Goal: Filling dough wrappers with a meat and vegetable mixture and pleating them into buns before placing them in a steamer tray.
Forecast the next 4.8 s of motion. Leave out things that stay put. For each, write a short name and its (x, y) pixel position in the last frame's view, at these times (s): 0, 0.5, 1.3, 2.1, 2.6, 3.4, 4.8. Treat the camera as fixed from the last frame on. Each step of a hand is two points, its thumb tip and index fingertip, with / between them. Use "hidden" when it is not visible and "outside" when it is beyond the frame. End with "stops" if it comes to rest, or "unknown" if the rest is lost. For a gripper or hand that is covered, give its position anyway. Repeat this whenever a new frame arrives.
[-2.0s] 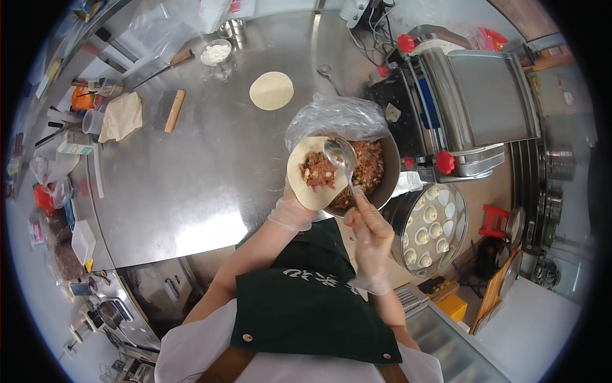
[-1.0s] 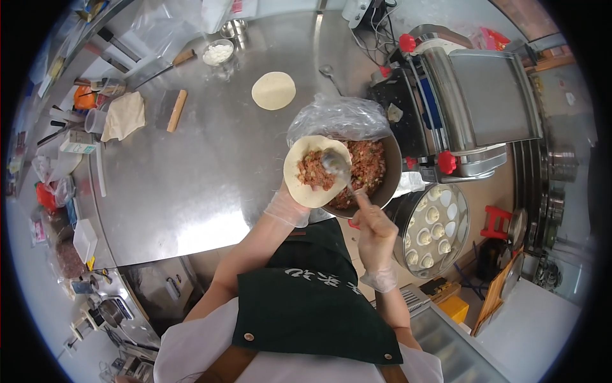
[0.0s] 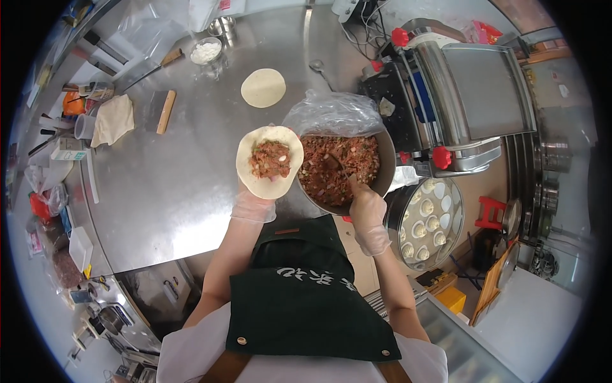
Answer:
round dough wrapper / bun: (270, 162) (304, 162) (304, 163) (307, 163) (306, 162) (307, 163) (301, 176)
metal spoon: (344, 171) (343, 173) (346, 172) (340, 165) (337, 171) (329, 186) (376, 204)
left hand: (254, 141)/(272, 130) (307, 146)/(311, 134) (328, 161)/(320, 138) (304, 139)/(322, 136) (300, 134)/(316, 137) (295, 136)/(312, 139) (282, 151)/(315, 134)
right hand: (360, 194)/(357, 174) (362, 213)/(355, 188) (362, 215)/(358, 190) (356, 205)/(352, 177) (365, 212)/(355, 188) (353, 216)/(347, 194) (334, 203)/(338, 194)

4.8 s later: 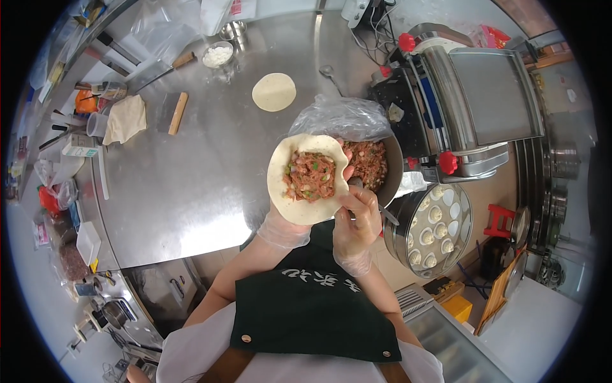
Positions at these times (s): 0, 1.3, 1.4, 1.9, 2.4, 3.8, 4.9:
round dough wrapper / bun: (308, 178) (308, 188) (313, 188) (313, 192) (314, 192) (323, 198) (308, 188)
left hand: (289, 154)/(322, 138) (308, 170)/(323, 150) (277, 157)/(323, 151) (322, 198)/(321, 165) (326, 197)/(325, 169) (333, 198)/(341, 180) (310, 178)/(321, 159)
right hand: (340, 206)/(343, 197) (346, 207)/(343, 193) (347, 208)/(345, 196) (345, 209)/(344, 183) (337, 211)/(341, 198) (337, 212)/(341, 196) (332, 206)/(335, 194)

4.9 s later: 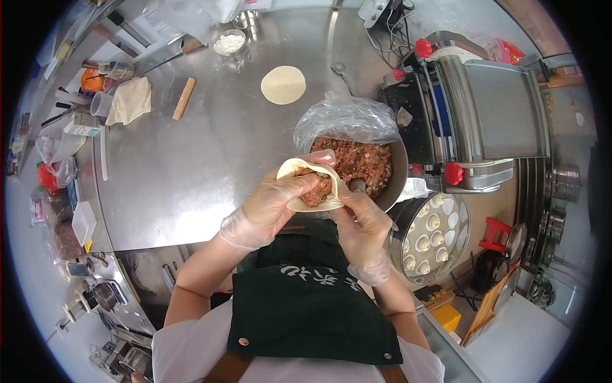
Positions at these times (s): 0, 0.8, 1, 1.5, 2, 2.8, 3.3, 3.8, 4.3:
round dough wrapper / bun: (312, 186) (317, 188) (322, 191) (321, 184) (326, 187) (327, 179) (333, 180) (340, 183) (328, 188)
left hand: (315, 177)/(328, 157) (325, 203)/(340, 169) (328, 201)/(342, 171) (327, 189)/(329, 157) (327, 189)/(341, 166) (327, 181)/(330, 151) (329, 186)/(341, 156) (335, 195)/(347, 163) (295, 160)/(337, 156)
right hand: (335, 206)/(339, 194) (333, 211)/(337, 198) (333, 207)/(344, 192) (332, 201)/(343, 188) (332, 204)/(343, 186) (330, 196)/(340, 186) (335, 198)/(346, 178) (338, 199)/(348, 184) (338, 205)/(348, 194)

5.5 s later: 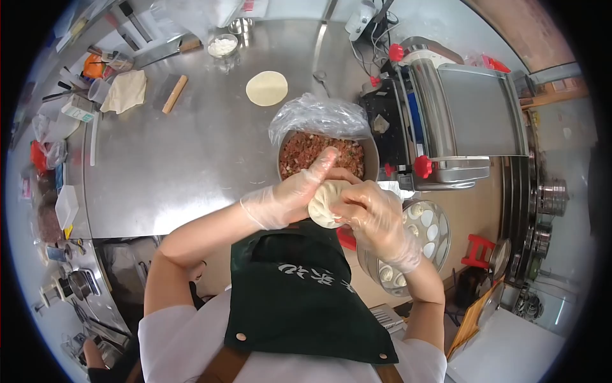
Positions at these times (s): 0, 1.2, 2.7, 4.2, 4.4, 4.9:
round dough wrapper / bun: (329, 204) (245, 241) (225, 191) (227, 187) (234, 180) (440, 250)
left hand: (325, 144)/(362, 183) (258, 211)/(285, 232) (205, 207)/(213, 181) (214, 202)/(228, 182) (222, 205)/(237, 186) (339, 256)/(345, 243)
right hand: (339, 216)/(337, 199) (271, 253)/(269, 245) (244, 204)/(252, 178) (249, 205)/(253, 183) (252, 210)/(254, 190) (357, 271)/(352, 251)

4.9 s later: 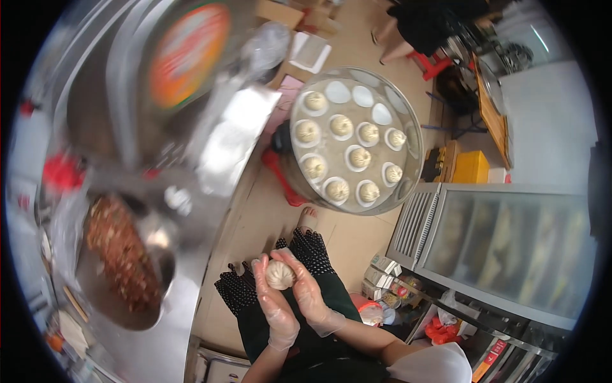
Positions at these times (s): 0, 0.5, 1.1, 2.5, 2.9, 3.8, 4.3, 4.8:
round dough wrapper / bun: (279, 275) (388, 137) (379, 119) stops
round dough wrapper: (83, 227) (83, 227) (83, 227) (83, 227) (82, 228) (117, 196) (106, 266) (135, 313)
metal spoon: (160, 275) (160, 275) (160, 275) (160, 275) (160, 275) (160, 275) (160, 275) (187, 248)
left hand: (258, 299)/(263, 259) (374, 123)/(371, 123) (377, 100)/(369, 107) (214, 302)/(219, 293) (149, 330)/(154, 323) (121, 304)/(124, 296) (92, 286)/(86, 267) (104, 330)/(97, 306)
right hand: (303, 284)/(285, 252) (410, 139)/(393, 130) (396, 121)/(384, 116) (227, 344)/(209, 333) (70, 241)/(69, 225) (96, 201)/(99, 192) (72, 276)/(72, 268) (214, 264)/(185, 238)

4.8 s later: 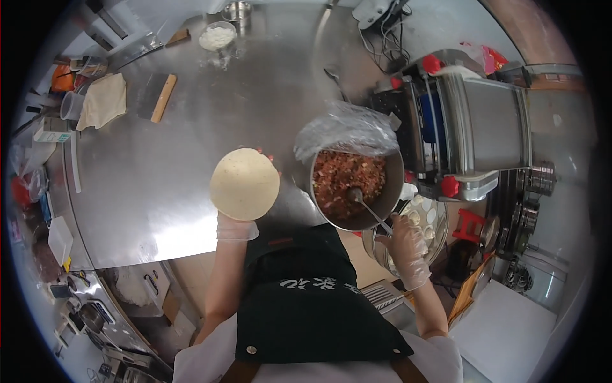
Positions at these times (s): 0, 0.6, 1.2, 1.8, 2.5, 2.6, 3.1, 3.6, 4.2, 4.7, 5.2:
round dough wrapper: (245, 184) (282, 211) (285, 197) (311, 177) (310, 179) (305, 180) (277, 174) (274, 173) (329, 183) (332, 189) (329, 185)
metal spoon: (370, 211) (365, 192) (362, 178) (363, 192) (373, 184) (373, 179) (344, 174) (340, 184) (357, 195) (358, 196) (370, 201)
left hand: (222, 169)/(247, 151) (250, 199)/(281, 176) (264, 177)/(288, 166) (296, 157)/(316, 150) (336, 179)/(328, 152) (329, 177)/(317, 150) (256, 156)/(279, 143) (251, 157)/(273, 144) (316, 158)/(337, 153) (316, 168)/(337, 162) (318, 161)/(338, 158)
right hand: (383, 232)/(393, 214) (385, 208)/(382, 192) (373, 195)/(366, 180) (370, 227)/(369, 204) (384, 226)/(383, 200) (379, 205)/(379, 182) (359, 197)/(353, 179) (352, 210)/(344, 194) (368, 241)/(371, 216) (369, 236)/(371, 210) (379, 243)/(383, 219)

